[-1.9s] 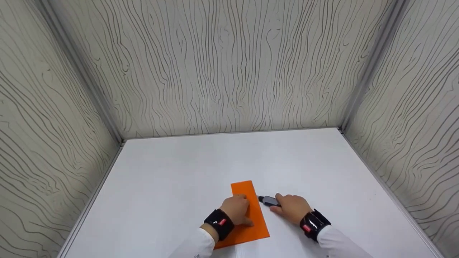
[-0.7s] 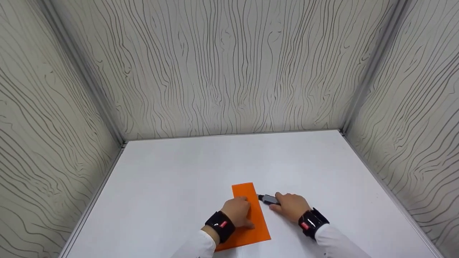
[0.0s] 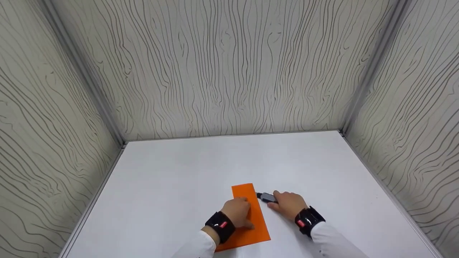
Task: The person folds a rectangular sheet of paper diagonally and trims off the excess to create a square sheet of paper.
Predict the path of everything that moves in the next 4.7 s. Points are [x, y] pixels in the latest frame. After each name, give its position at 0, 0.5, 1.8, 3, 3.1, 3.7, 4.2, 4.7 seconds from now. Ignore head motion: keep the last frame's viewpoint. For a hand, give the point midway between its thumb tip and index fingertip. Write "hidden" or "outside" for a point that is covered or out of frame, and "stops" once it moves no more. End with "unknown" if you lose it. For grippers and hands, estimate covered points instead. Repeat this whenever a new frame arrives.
black and gray utility knife: [277, 200] [276, 198] [276, 196] [275, 193] [275, 194] [275, 193] [274, 192] [285, 186]
right hand: [278, 209] [277, 208] [277, 205] [275, 203] [275, 203] [274, 202] [274, 200] [288, 195]

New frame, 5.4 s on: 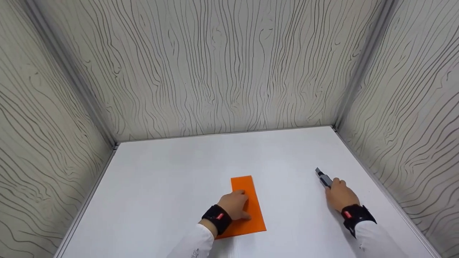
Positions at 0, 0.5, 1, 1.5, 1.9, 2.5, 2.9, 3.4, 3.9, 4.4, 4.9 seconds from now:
black and gray utility knife: [331, 186] [335, 191] stops
large orange paper sheet: [250, 211] [248, 212] [245, 213] [244, 213] [240, 213] [236, 213] [237, 212] [238, 212] [239, 210] [243, 207] [241, 206]
narrow orange paper strip: [240, 184] [240, 184] [240, 184] [240, 184] [244, 190] [244, 189] [244, 189] [244, 188] [253, 189] [268, 189] [282, 192]
left hand: [255, 216] [251, 217] [237, 225] [239, 235] [239, 233] [241, 229] [238, 234] [242, 228] [239, 232] [236, 231] [232, 229]
right hand: [336, 192] [339, 198] [320, 187] [264, 201] [245, 219] [242, 223] [246, 219] [242, 220] [246, 220] [260, 214] [276, 210]

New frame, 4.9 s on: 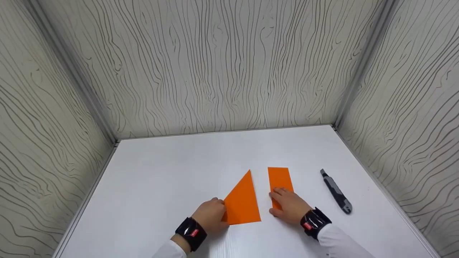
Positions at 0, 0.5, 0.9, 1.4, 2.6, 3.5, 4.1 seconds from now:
large orange paper sheet: [241, 203] [241, 201] [240, 198] [239, 195] [248, 197] [247, 187] [245, 188]
narrow orange paper strip: [282, 189] [291, 192] stops
left hand: [232, 225] [232, 225] [232, 223] [234, 220] [238, 214] [233, 200] [237, 196]
right hand: [275, 208] [285, 210] [283, 207] [266, 202] [257, 198] [261, 188] [260, 195]

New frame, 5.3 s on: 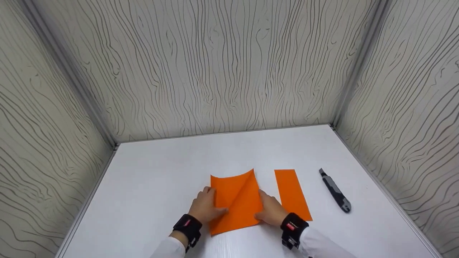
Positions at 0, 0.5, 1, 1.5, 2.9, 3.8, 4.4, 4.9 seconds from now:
left hand: [228, 204] [229, 207] [239, 212] [241, 211] [226, 233] [220, 239] [221, 241] [240, 219]
right hand: [261, 208] [263, 216] [253, 216] [245, 212] [251, 198] [256, 190] [262, 188] [292, 191]

